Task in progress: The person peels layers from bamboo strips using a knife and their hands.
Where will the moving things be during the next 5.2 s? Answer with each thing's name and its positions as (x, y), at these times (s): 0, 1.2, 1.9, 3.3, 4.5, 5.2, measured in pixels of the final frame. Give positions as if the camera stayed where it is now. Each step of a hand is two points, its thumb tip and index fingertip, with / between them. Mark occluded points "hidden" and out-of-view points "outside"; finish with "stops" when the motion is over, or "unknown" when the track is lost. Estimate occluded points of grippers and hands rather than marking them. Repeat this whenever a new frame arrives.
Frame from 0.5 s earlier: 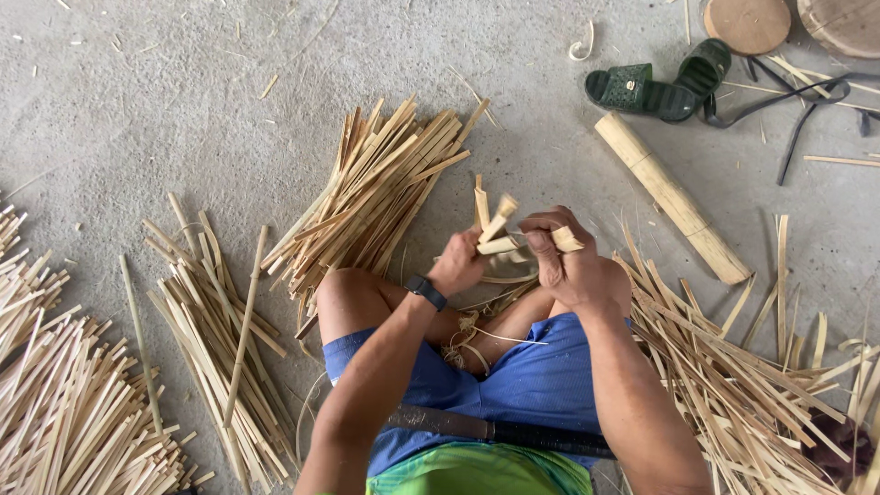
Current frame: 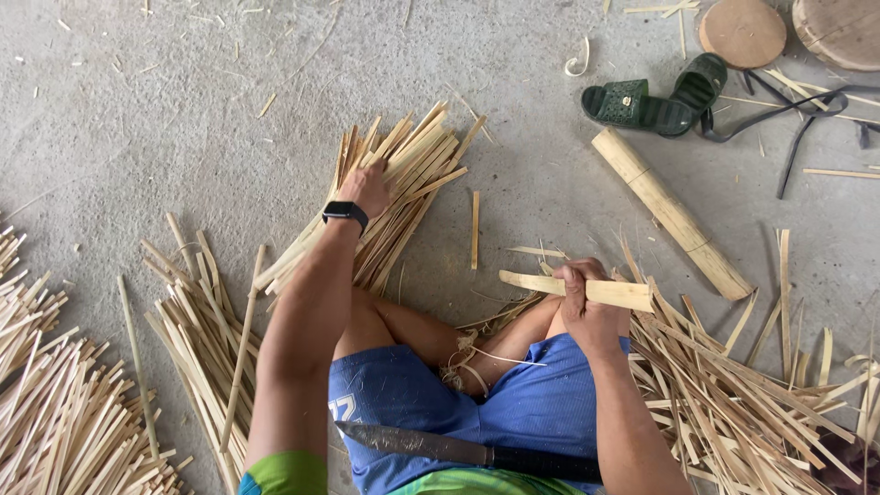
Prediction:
thick bamboo tube: (672, 214) (672, 214) (672, 214) (660, 210) (437, 161) (453, 223)
long knife with black handle: (470, 452) (470, 452) (470, 452) (470, 452) (511, 389) (574, 381)
wide flat bamboo strip: (575, 289) (494, 260) (569, 278) hidden hidden hidden
left hand: (391, 182)/(385, 159) (440, 194)/(452, 209) (513, 295)/(520, 279) (471, 254)/(457, 203) (455, 222)/(451, 180) (471, 261)/(456, 204)
right hand: (563, 265)/(562, 271) (528, 247)/(533, 248) (628, 251)/(628, 243) (680, 258)/(723, 241) (492, 393)/(501, 387) (564, 338)/(556, 351)

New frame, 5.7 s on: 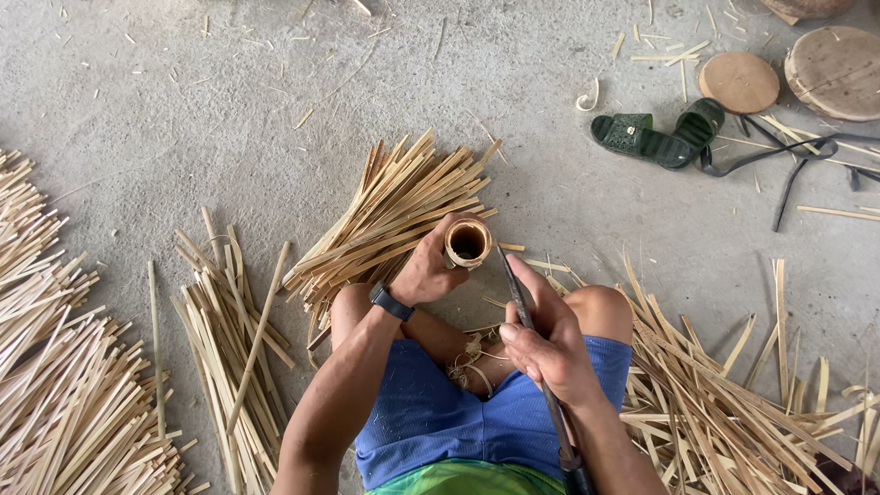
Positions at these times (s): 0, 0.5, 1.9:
thick bamboo tube: (466, 246) (469, 280) (483, 242)
long knife with black handle: (545, 378) (564, 372) (528, 361)
left hand: (472, 272)/(478, 220) (451, 243)/(467, 249) (487, 273)/(494, 205)
right hand: (506, 330)/(514, 259) (530, 319)/(528, 264) (490, 306)/(512, 230)

